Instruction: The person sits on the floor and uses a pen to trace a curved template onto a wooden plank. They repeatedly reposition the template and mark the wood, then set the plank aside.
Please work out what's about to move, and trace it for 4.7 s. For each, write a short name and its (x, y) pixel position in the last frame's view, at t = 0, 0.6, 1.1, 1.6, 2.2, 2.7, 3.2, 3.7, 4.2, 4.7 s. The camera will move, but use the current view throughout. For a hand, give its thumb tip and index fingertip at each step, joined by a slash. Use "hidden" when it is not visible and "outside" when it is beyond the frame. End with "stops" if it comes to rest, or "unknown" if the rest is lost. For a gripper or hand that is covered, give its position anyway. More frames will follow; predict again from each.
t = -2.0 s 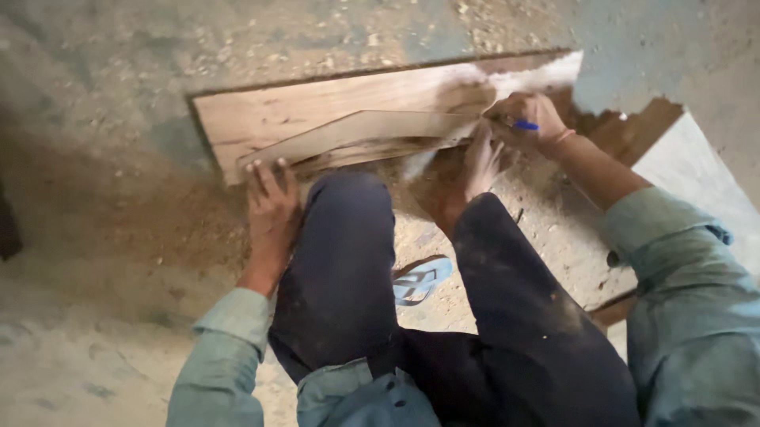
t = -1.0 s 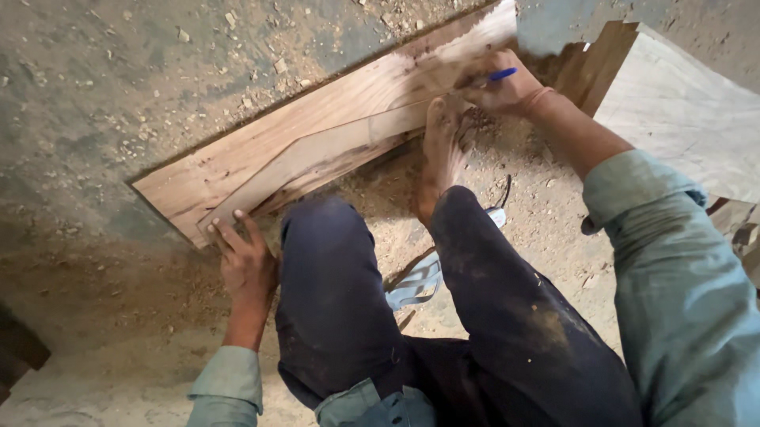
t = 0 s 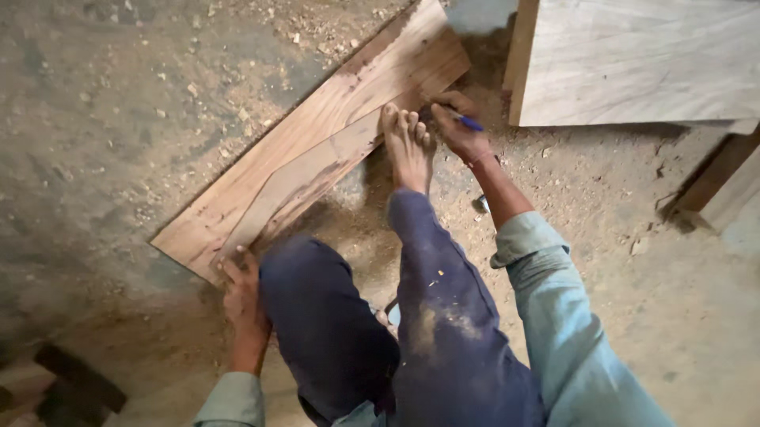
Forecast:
blue-capped pen: (462, 119) (466, 120) (366, 187) (266, 278) (278, 271) (288, 266) (288, 257) (360, 176) (273, 287) (356, 168)
curved template strip: (315, 161) (306, 166) (303, 157) (278, 173) (285, 167) (287, 167) (293, 164) (311, 156) (306, 163) (297, 168)
left hand: (254, 275)/(240, 248) (249, 271)/(243, 245) (249, 228)/(234, 222) (232, 193)/(241, 155) (224, 189)/(223, 143) (225, 191)/(223, 140) (245, 195)/(257, 148) (242, 224)/(298, 179) (243, 218)/(295, 188) (219, 213)/(286, 192)
right hand: (432, 104)/(428, 95) (437, 113)/(432, 106) (345, 182)/(334, 181) (241, 274)/(232, 273) (242, 265)/(240, 255) (259, 262)/(256, 256) (262, 256)/(257, 252) (334, 170)/(336, 164) (266, 274)/(263, 271) (352, 141)/(354, 129)

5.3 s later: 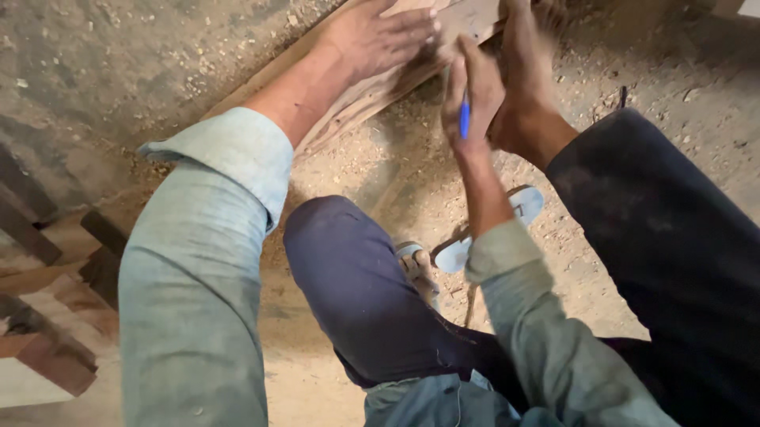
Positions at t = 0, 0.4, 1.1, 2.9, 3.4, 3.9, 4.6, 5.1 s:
blue-capped pen: (464, 107) (399, 119) (415, 113) (603, 3) outside outside outside outside
curved template strip: (437, 42) (450, 28) (454, 29) (402, 38) (386, 54) (365, 15) (369, 7) (380, 11)
left hand: (393, 45)/(437, 28) (388, 53)/(442, 39) (380, 65)/(432, 48) (310, 81)/(322, 41) (288, 161)/(270, 144) (267, 135)/(251, 121) (268, 142)/(265, 129) (259, 141)/(261, 132)
right hand: (452, 61)/(461, 40) (382, 103)/(381, 93) (409, 82)/(414, 84) outside outside outside outside outside

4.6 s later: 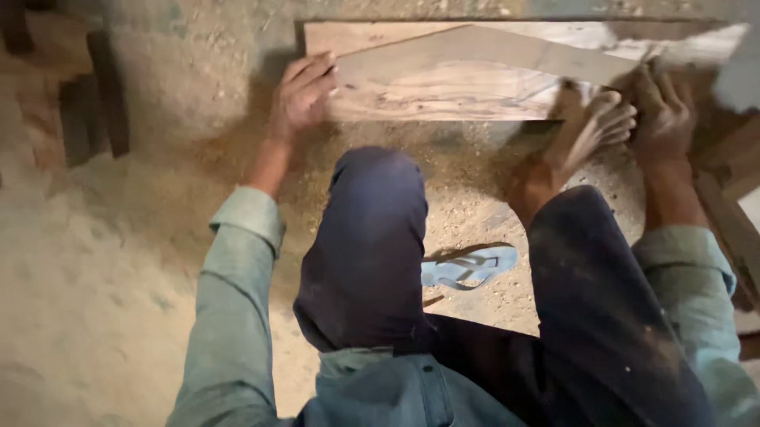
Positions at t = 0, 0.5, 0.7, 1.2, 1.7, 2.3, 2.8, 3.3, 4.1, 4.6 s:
blue-capped pen: (629, 93) (629, 101) (630, 99) (626, 108) (630, 105) (616, 70) (374, 27) (396, 29) (496, 26) (637, 74)
curved template strip: (481, 44) (491, 54) (487, 52) (490, 53) (483, 48) (465, 46) (475, 34) (390, 59) (453, 56) (473, 64)
left hand: (327, 89)/(332, 77) (323, 84)/(329, 78) (324, 86)/(329, 76) (320, 85)/(327, 75) (354, 104)/(339, 76) (404, 105)/(371, 73) (403, 102)/(372, 66) (403, 101)/(374, 70) (394, 112)/(368, 79) (363, 114)/(358, 84)
right hand: (636, 97)/(639, 73) (625, 103)/(634, 71) (626, 99)/(633, 70) (622, 99)/(634, 68) (620, 101)/(634, 68) (588, 36)/(579, 27) (353, 47)/(348, 38) (381, 41)/(373, 40) (474, 38)/(464, 27) (611, 69)/(612, 62)

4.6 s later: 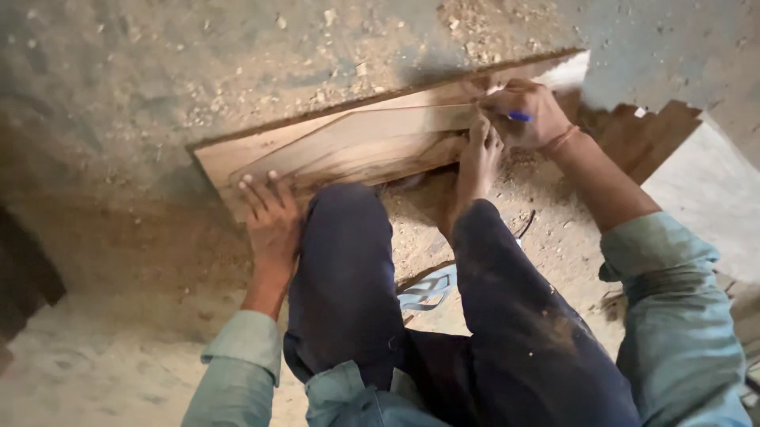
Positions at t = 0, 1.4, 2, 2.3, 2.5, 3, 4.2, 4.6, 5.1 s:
blue-capped pen: (507, 114) (543, 110) (536, 146) (528, 164) (536, 146) (523, 155) (226, 116) (354, 154) (353, 160)
curved template strip: (370, 125) (369, 128) (368, 125) (365, 124) (364, 123) (366, 112) (336, 112) (354, 113) (352, 118)
left hand: (284, 197)/(270, 172) (272, 198)/(263, 175) (263, 194)/(257, 172) (262, 195)/(256, 172) (263, 195)/(256, 171) (292, 195)/(267, 171) (331, 155)/(292, 130) (290, 144)/(279, 126) (295, 142)/(311, 121)
right hand: (486, 113)/(485, 106) (522, 111)/(521, 103) (524, 127)/(529, 123) (516, 135)/(518, 129) (520, 131)/(522, 127) (498, 132)/(502, 124) (217, 132)/(212, 132) (333, 131)/(326, 110) (334, 149)/(331, 132)

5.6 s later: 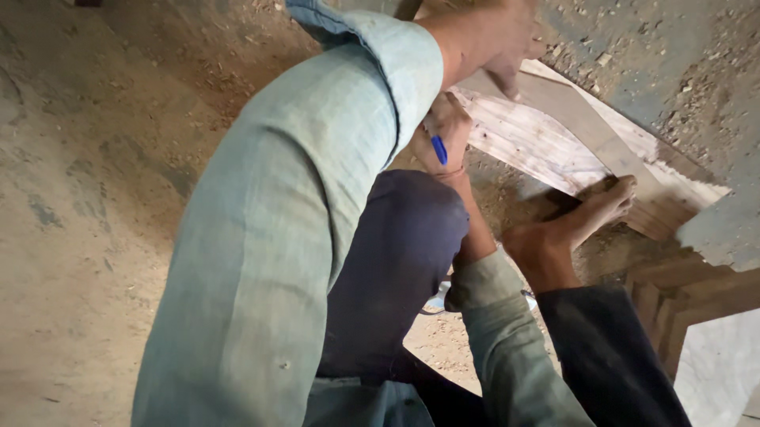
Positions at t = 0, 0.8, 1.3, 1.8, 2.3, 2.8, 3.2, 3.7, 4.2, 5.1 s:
blue-capped pen: (436, 140) (456, 145) (593, 195) (588, 178) (583, 185) (594, 239) (568, 198) (610, 232) (651, 247) (630, 298)
curved template strip: (558, 102) (552, 110) (528, 109) (523, 100) (563, 137) (572, 151) (565, 148) (563, 149) (565, 149) (559, 112)
left hand: (516, 111)/(552, 49) (503, 110)/(532, 51) (451, 51)/(484, 93) (459, 44)/(499, 98) (564, 118)/(613, 154) (591, 147)/(611, 166) (564, 136)/(579, 150) (555, 128)/(573, 145) (560, 130)/(577, 145) (518, 107)/(578, 92)
right hand: (416, 109)/(420, 100) (463, 117)/(467, 112) (593, 174)/(594, 172) (610, 168)/(614, 162) (602, 172)/(607, 167) (622, 210)/(630, 201) (579, 180)/(581, 176) (628, 205)/(621, 203) (669, 223)/(662, 218) unknown

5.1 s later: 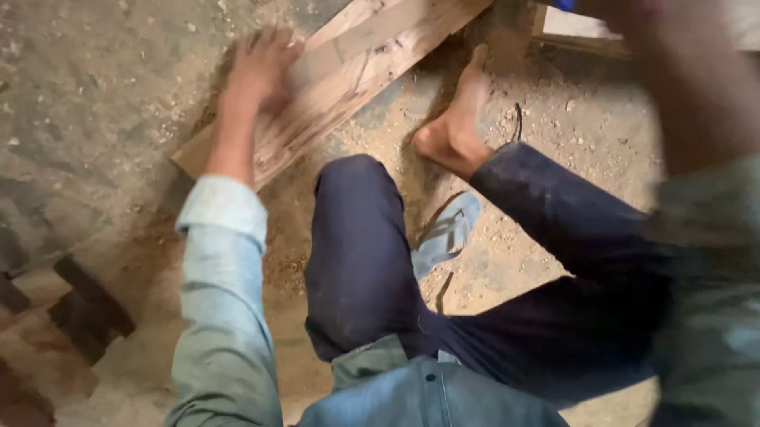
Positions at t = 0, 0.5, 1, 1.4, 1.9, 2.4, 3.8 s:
blue-capped pen: (491, 68) (502, 101) outside outside (735, 42) (713, 68) (421, 56)
curved template strip: (344, 47) (352, 139) (350, 145) stops
wooden plank with bark edge: (344, 71) (344, 71) (336, 74) (289, 89) (514, 35) (576, 23) outside
left hand: (292, 102)/(301, 48) (304, 197)/(292, 170) (219, 169)/(196, 178) (130, 210)/(143, 204) (284, 45)/(256, 20) (403, 10)/outside (190, 116)/(147, 116)

